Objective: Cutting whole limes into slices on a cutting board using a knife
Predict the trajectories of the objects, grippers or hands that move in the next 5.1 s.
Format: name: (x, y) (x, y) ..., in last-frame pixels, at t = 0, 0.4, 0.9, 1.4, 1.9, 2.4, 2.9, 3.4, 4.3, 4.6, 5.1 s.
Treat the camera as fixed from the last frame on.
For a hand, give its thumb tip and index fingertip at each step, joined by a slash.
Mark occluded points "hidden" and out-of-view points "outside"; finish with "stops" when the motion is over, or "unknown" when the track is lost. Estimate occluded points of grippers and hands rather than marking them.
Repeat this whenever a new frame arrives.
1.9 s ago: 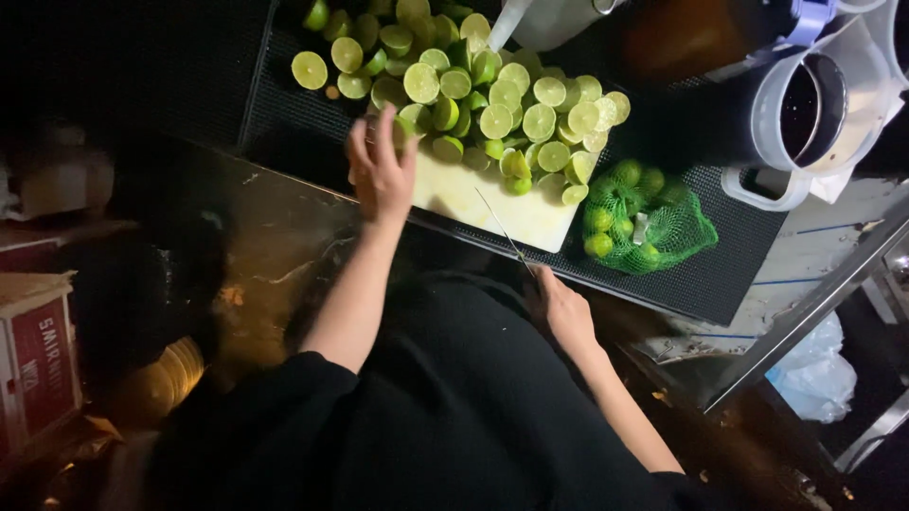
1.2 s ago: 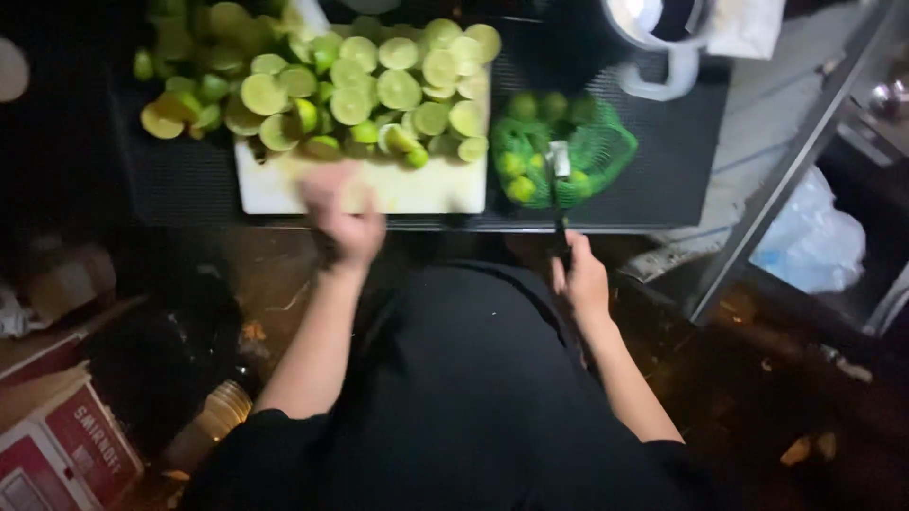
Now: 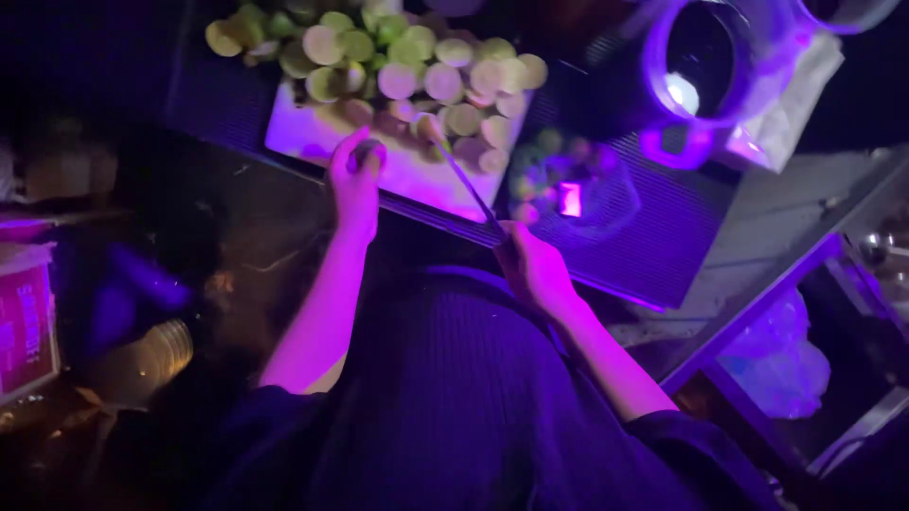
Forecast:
black-handled kitchen knife: (483, 207) (419, 189) (401, 171) (428, 196) (405, 191) (423, 210) (469, 206) (523, 216) (611, 249) (612, 239) (599, 240)
green lime: (369, 153) (351, 144) (352, 143) (349, 145) (353, 141) (344, 144) (355, 140) (275, 13) hidden hidden hidden
green lime: hidden (531, 214) (531, 214) (531, 214) (531, 214) (531, 214) (531, 214) (531, 214) (533, 213) (523, 217) (527, 236)
left hand: (381, 150)/(365, 135) (356, 154)/(350, 140) (360, 158)/(354, 143) (357, 160)/(351, 146) (344, 152)/(348, 159) (354, 153)/(334, 117) (378, 145)/(350, 118) (299, 8)/outside (517, 234)/(537, 202) (512, 230)/(523, 211) (520, 250)/(537, 214)
right hand: (498, 249)/(503, 230) (450, 221)/(436, 186) (442, 212)/(421, 177) (448, 238)/(449, 222) (425, 225)/(422, 194) (445, 247)/(441, 224) (477, 253)/(483, 231) (521, 260)/(533, 235) (606, 290)/(613, 272) (609, 287)/(616, 266) (600, 285)/(605, 264)

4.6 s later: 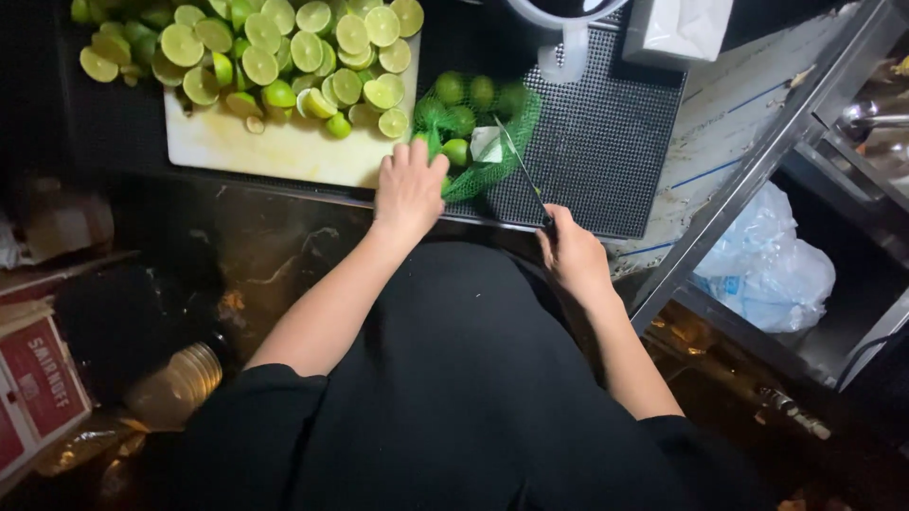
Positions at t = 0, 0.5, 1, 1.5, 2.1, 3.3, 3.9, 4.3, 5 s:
black-handled kitchen knife: (533, 185) (520, 188) (496, 182) (340, 193) (335, 192) (356, 183) (523, 186) (538, 188) (377, 175)
green lime: (436, 182) (444, 201) (337, 165) (275, 164) (267, 165) (94, 46) hidden hidden hidden
green lime: (454, 152) (454, 152) (454, 152) (454, 152) (454, 152) (454, 152) (454, 152) (458, 152) (252, 144)
left hand: (431, 198)/(432, 176) (442, 217)/(447, 176) (343, 161)/(327, 154) (303, 177)/(272, 175) (278, 176)/(260, 166) (175, 26)/outside (390, 161)/(390, 163) (464, 159)/(460, 164) (262, 160)/(238, 140)
right hand: (539, 236)/(544, 212) (529, 235)/(532, 213) (507, 233)/(508, 204) (374, 226)/(366, 204) (360, 213)/(352, 188) (364, 228)/(380, 212) (507, 226)/(524, 213) (533, 235)/(543, 218) (408, 218)/(405, 195)

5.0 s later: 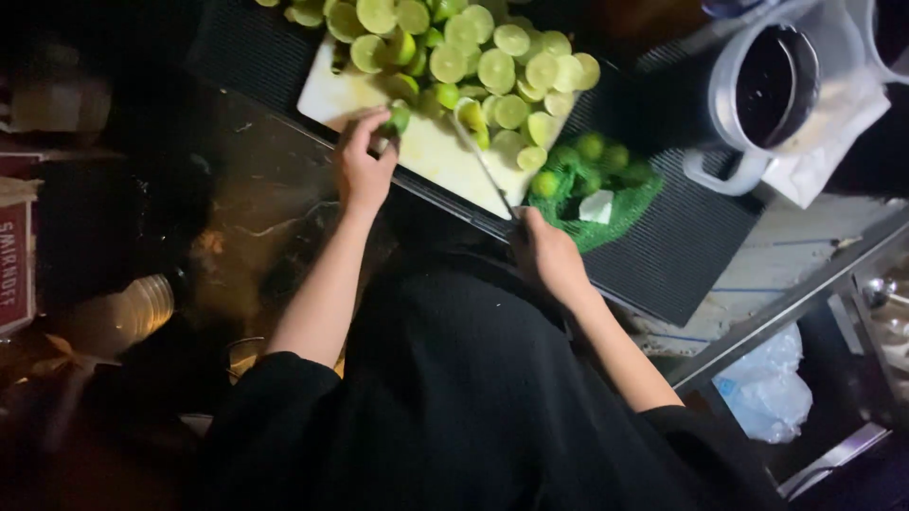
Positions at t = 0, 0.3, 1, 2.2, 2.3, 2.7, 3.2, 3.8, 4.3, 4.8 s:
black-handled kitchen knife: (501, 193) (448, 178) (416, 143) (464, 200) (473, 199) (488, 202) (546, 229) (642, 256) (659, 272) (659, 277)
green mesh bag of limes: (595, 192) (595, 192) (595, 192) (595, 192) (595, 192) (595, 192) (595, 192) (594, 192) (597, 190) (616, 198)
green lime: (395, 121) (391, 135) (393, 141) (396, 107) (401, 113) (380, 105) outside hidden hidden hidden
left hand: (396, 138)/(388, 113) (388, 149)/(389, 134) (392, 158)/(392, 145) (413, 140)/(395, 97) (423, 130)/(408, 97) (395, 108)/(378, 80) outside (563, 213)/(551, 207) (634, 166)/(631, 161) (635, 192)/(654, 151)
right hand: (516, 243)/(520, 220) (471, 219)/(473, 196) (441, 185)/(440, 163) (488, 243)/(483, 226) (484, 251)/(489, 228) (490, 251)/(498, 233) (532, 275)/(545, 255) (619, 297)/(634, 285) (643, 308)/(654, 294) (645, 314)/(654, 299)

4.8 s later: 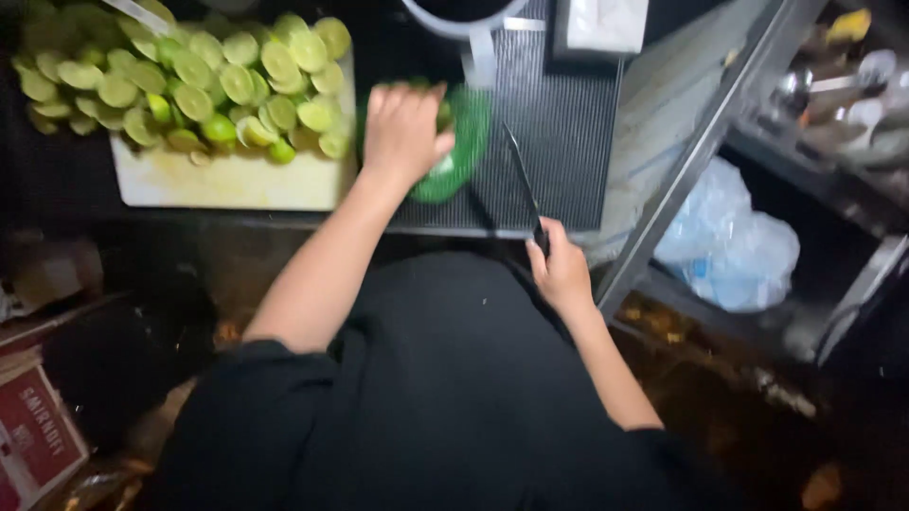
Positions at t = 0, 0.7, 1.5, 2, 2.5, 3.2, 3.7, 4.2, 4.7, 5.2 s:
black-handled kitchen knife: (530, 200) (410, 177) (237, 213) (263, 215) (280, 206) (301, 206) (385, 195) (511, 197) (503, 183) (400, 186)
green mesh bag of limes: (443, 146) (401, 154) (401, 154) (401, 154) (401, 154) (401, 154) (401, 154) (435, 148) (439, 148) (414, 148)
green lime: (423, 111) (298, 184) (180, 187) (155, 187) (168, 166) (15, 70) hidden hidden hidden hidden
green lime: hidden hidden (426, 119) (426, 119) (426, 119) (426, 119) (426, 119) (426, 119) (417, 106) (218, 193)
left hand: (449, 132)/(443, 85) (279, 178)/(297, 176) (198, 197)/(183, 202) (170, 196)/(142, 191) (187, 168)/(152, 147) (34, 32)/(11, 46) (41, 133)/(39, 130) (423, 156)/(419, 168) (429, 125)/(418, 106) (241, 202)/(204, 193)
right hand: (532, 243)/(539, 224) (428, 223)/(425, 200) (276, 236)/(268, 211) (289, 240)/(284, 220) (301, 249)/(312, 232) (324, 250)/(327, 229) (389, 241)/(396, 216) (511, 237)/(520, 216) (509, 230)/(517, 207) (427, 231)/(419, 204)

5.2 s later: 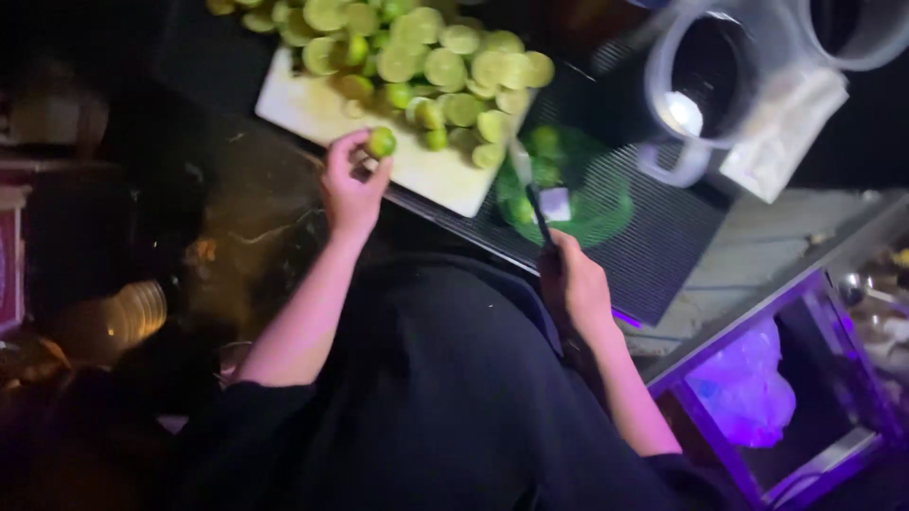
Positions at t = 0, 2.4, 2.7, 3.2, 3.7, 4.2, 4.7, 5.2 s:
black-handled kitchen knife: (538, 213) (497, 224) (567, 239) (600, 261) (589, 260) (580, 235) (536, 225) (362, 155)
green mesh bag of limes: (564, 187) (564, 187) (564, 187) (563, 192) (538, 189) (537, 187) (522, 193) (541, 188)
green lime: (379, 142) outside hidden hidden hidden hidden hidden hidden
green lime: (523, 210) (523, 210) (523, 210) (514, 201) (498, 210) (427, 174) (300, 102) (298, 109)
left hand: (388, 159)/(363, 135) outside (324, 37)/(332, 49) (530, 205)/(535, 206) (502, 224)/(505, 197) (445, 173)/(424, 158) (324, 111)/(290, 88) (306, 123)/(290, 105)
right hand: (545, 263)/(548, 236) (486, 265)/(501, 246) (552, 278)/(566, 261) (592, 303)/(598, 287) (588, 303)/(593, 284) (584, 286)/(587, 262) (562, 272)/(567, 256) (404, 204)/(391, 168)

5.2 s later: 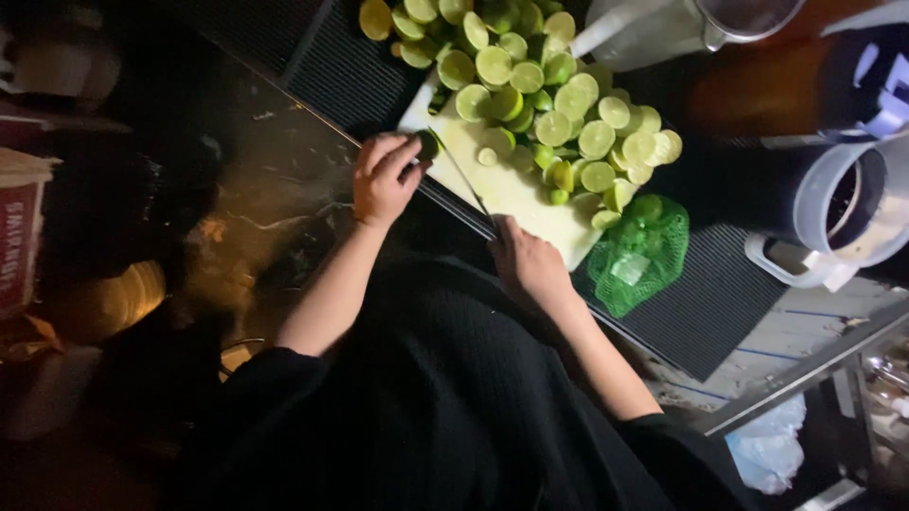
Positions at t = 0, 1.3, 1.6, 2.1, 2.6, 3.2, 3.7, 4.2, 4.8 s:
black-handled kitchen knife: (477, 199) (512, 218) (543, 240) (625, 298) (719, 302) (731, 319) (753, 293) (500, 208) (452, 175)
green mesh bag of limes: (638, 254) (638, 254) (638, 254) (638, 254) (654, 240) (645, 242) (651, 248) stops
green lime: (423, 145) (444, 127) outside hidden hidden hidden hidden hidden hidden
green lime: hidden hidden hidden hidden hidden (633, 237) (544, 197) (437, 149) (441, 145)
left hand: (427, 160)/(422, 143) (463, 140)/(450, 97) (472, 13)/outside (471, 80)/(471, 68) (629, 254)/(636, 249) (620, 248)/(642, 232) (548, 188)/(544, 178) (428, 162)/(431, 157) (428, 163)/(428, 156)
right hand: (516, 254)/(504, 216) (517, 271)/(525, 245) (542, 294)/(552, 269) (621, 343)/(631, 317) (716, 358)/(720, 329) (737, 365)/(732, 337) (709, 343)/(721, 323) (522, 256)/(521, 226) (479, 222)/(467, 182)

